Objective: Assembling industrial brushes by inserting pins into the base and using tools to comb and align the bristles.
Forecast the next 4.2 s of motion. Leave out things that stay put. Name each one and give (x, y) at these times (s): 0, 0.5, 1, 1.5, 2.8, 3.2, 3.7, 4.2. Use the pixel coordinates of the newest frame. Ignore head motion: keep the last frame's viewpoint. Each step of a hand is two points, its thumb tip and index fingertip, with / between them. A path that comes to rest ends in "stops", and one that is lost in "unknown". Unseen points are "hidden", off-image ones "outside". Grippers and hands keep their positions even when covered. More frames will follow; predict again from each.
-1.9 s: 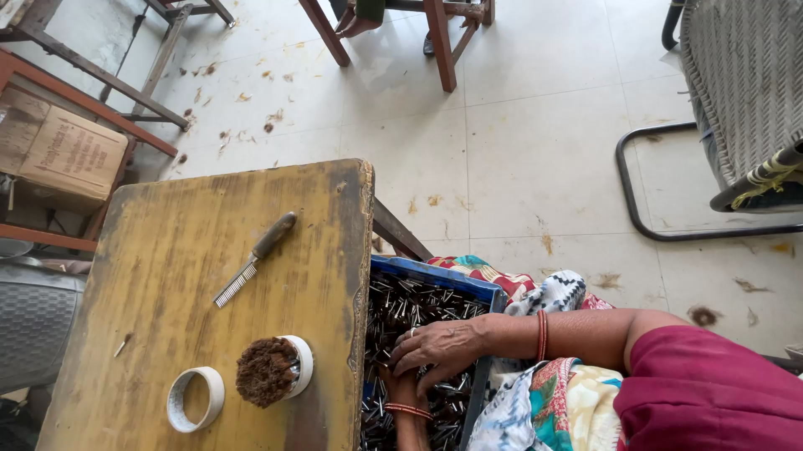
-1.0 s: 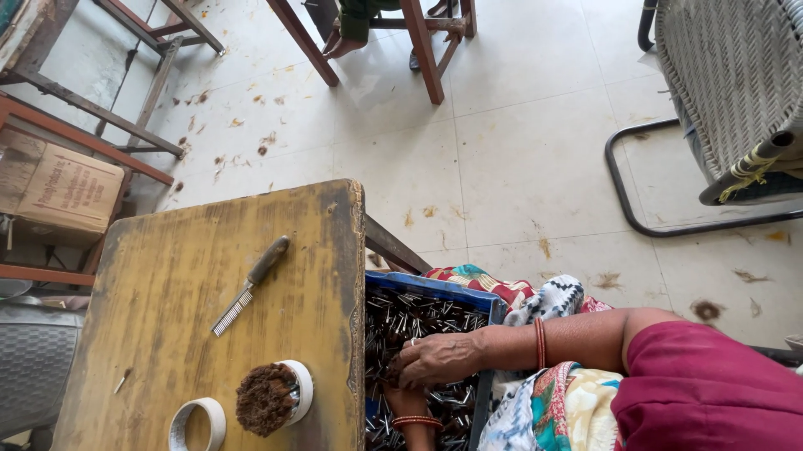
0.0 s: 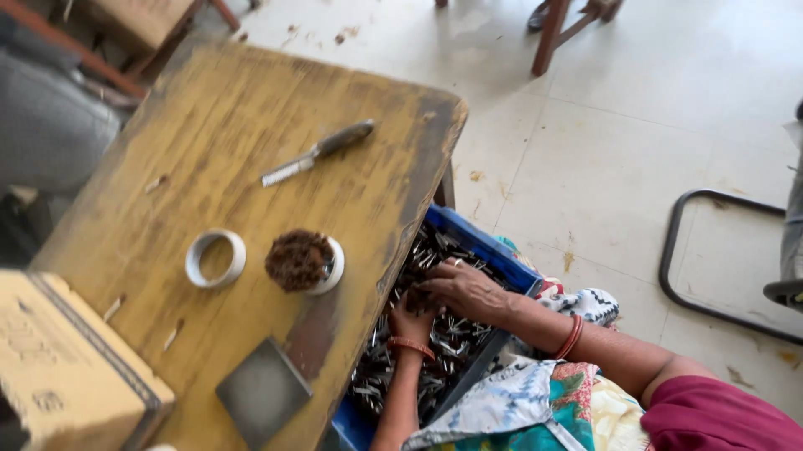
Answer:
bunch of metal-stemmed brush tips: (420, 298) (432, 288) (425, 293) (429, 283) (424, 292) (423, 281) (389, 228) (377, 189)
left hand: (441, 303)/(425, 284) (447, 289)/(419, 275) (422, 284)/(411, 271) (447, 294)/(423, 268) (436, 293)/(414, 270) (435, 295)/(413, 262) (403, 223)/(384, 224) (354, 241)/(292, 185)
right hand: (435, 301)/(420, 287) (433, 311)/(421, 304) (424, 288)/(416, 283) (427, 304)/(415, 297) (437, 308)/(420, 278) (426, 286)/(419, 275) (430, 284)/(426, 275) (435, 286)/(434, 276)

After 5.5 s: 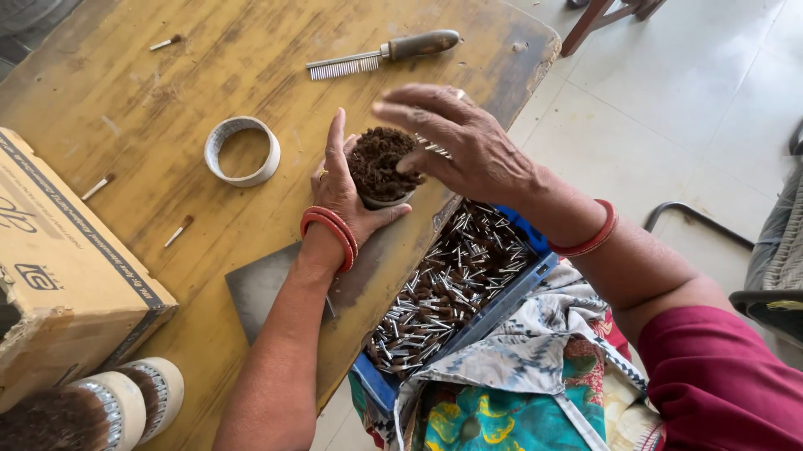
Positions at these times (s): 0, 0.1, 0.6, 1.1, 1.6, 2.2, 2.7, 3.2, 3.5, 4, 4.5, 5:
white ring packed with brown bristles: (383, 168) (370, 181) (369, 159) (374, 152) (374, 152) (374, 152) (362, 160) (361, 162) (356, 159) (350, 158) (363, 147) (363, 147)
bunch of metal-stemmed brush tips: (435, 147) (435, 147) (429, 124) (415, 105) (389, 169) (427, 111) (427, 111) (427, 111) (427, 111) (423, 118) (426, 119) (382, 159)
left hand: (410, 211)/(334, 115) (412, 207)/(332, 109) (396, 190)/(313, 110) (385, 169)/(342, 125) (395, 178)/(389, 165) (377, 180)/(325, 105) (397, 206)/(339, 108) (397, 205)/(325, 106) (397, 196)/(308, 105) (384, 192)/(296, 110) (374, 169)/(323, 116) (395, 167)/(390, 156)
right hand: (399, 177)/(377, 128) (385, 223)/(359, 137) (442, 148)/(430, 120) (433, 120)/(437, 119) (424, 188)/(404, 158) (437, 160)/(422, 161) (395, 187)/(371, 179) (392, 183)/(377, 182) (383, 174)/(371, 173) (438, 147)/(423, 67) (443, 116)/(442, 111) (405, 164)/(399, 147)

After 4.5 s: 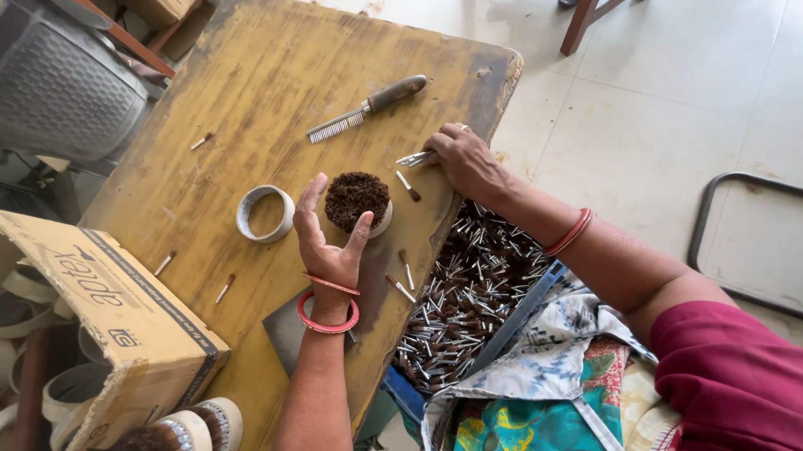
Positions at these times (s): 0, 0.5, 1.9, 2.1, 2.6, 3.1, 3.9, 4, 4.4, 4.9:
white ring packed with brown bristles: (358, 204) (358, 204) (356, 204) (359, 205) (368, 203) (362, 214) (312, 221) (307, 224) (344, 218) (333, 219)
bunch of metal-stemmed brush tips: (419, 158) (379, 202) hidden hidden hidden hidden hidden hidden hidden hidden
single metal-stemmed brush tip: (408, 185) (408, 185) (408, 185) (408, 185) (408, 185) (398, 187) (381, 190) (379, 193) (385, 197) (383, 269)
left hand: (371, 213)/(320, 179) (390, 208)/(383, 199) (392, 225)/(317, 166) (397, 228)/(324, 167) (400, 233)/(358, 176) (402, 228)/(322, 163) (274, 199)/(287, 189) (272, 203)/(286, 192) (371, 214)/(358, 193) (410, 310)/(370, 295)
right hand: (432, 153)/(431, 148) (397, 203)/(390, 190) (388, 223)/(371, 221) (383, 227)/(377, 222) (385, 224)/(384, 218) (376, 258)/(343, 179) (392, 206)/(387, 199) (393, 205)/(386, 199) (396, 202)/(386, 194) (402, 266)/(375, 264)

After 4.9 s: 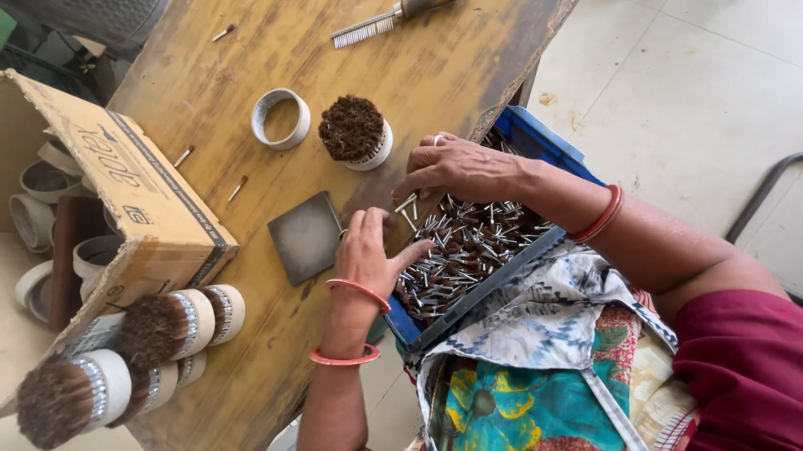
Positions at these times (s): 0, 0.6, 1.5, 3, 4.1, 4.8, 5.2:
white ring packed with brown bristles: (355, 133) (355, 133) (350, 145) (395, 151) stops
blue crate of brush tips: (483, 232) (483, 232) (483, 232) (488, 220) (506, 245) (516, 242) (516, 242)
single metal-stemmed brush tip: (405, 202) (420, 172) hidden hidden hidden hidden hidden
left hand: (426, 242)/(388, 222) (428, 185)/(418, 158) (392, 173)/(297, 108) (436, 256)/(441, 219) (513, 259)/(488, 249) (493, 212)/(486, 192) (471, 188)/(488, 194)
right hand: (423, 197)/(396, 191) (444, 167)/(437, 157) (412, 162)/(395, 161) (526, 265)/(524, 258) (537, 298)/(537, 294) (490, 205)/(475, 183) (505, 210)/(499, 201)

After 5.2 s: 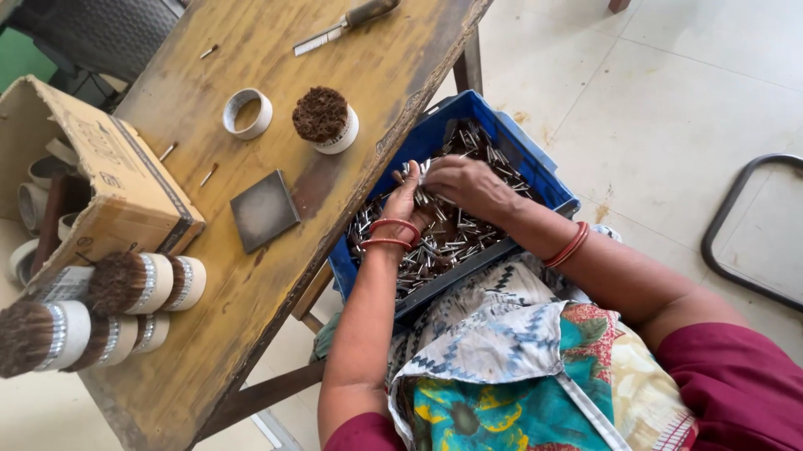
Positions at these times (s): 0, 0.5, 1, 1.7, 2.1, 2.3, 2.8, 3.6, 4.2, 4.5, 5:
bunch of metal-stemmed brush tips: (417, 175) (423, 193) (413, 197) (401, 200) (407, 190) (409, 194) (402, 190) (409, 199) (412, 203) (410, 198) (400, 195)
left hand: (413, 167)/(432, 175) (446, 197)/(446, 201) (430, 190)/(432, 176) (392, 181)/(398, 182) (417, 188)/(420, 182) (432, 197)/(424, 178) (405, 184)/(422, 180) (425, 194)/(420, 178) (438, 206)/(436, 183) (438, 198)/(430, 177) (405, 179)/(410, 177)
right hand: (435, 178)/(430, 170) (438, 189)/(429, 183) (422, 238)/(399, 177) (429, 224)/(413, 219) (419, 206)/(415, 192) (418, 210)/(404, 180) (421, 219)/(411, 206) (434, 226)/(428, 215) (428, 233)/(397, 188) (424, 231)/(399, 191) (426, 205)/(416, 192)

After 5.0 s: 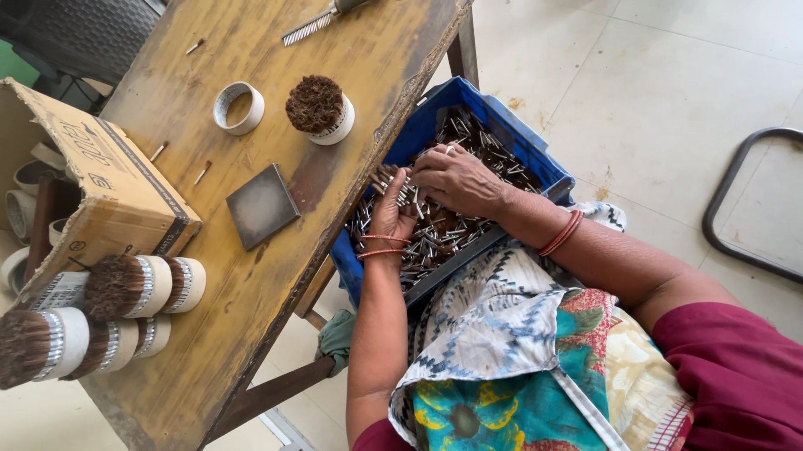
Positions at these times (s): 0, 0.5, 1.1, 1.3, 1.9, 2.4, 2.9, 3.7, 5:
bunch of metal-stemmed brush tips: (395, 188) (396, 183) (404, 184) (409, 185) (414, 189) (413, 179) (394, 189) (408, 181) (414, 192)
left hand: (400, 172)/(405, 169) (402, 172)/(405, 169) (425, 189)/(421, 169) (426, 186)/(423, 167) (429, 191)/(431, 177) (431, 182)/(428, 169) (395, 172)/(401, 173) (425, 186)/(428, 178) (443, 194)/(439, 168)
right hand: (422, 196)/(412, 184) (420, 209)/(415, 199) (430, 182)/(416, 173) (427, 174)/(424, 171) (416, 201)/(401, 179) (430, 161)/(428, 153) (426, 229)/(406, 219) (419, 228)/(397, 196) (428, 221)/(393, 182)

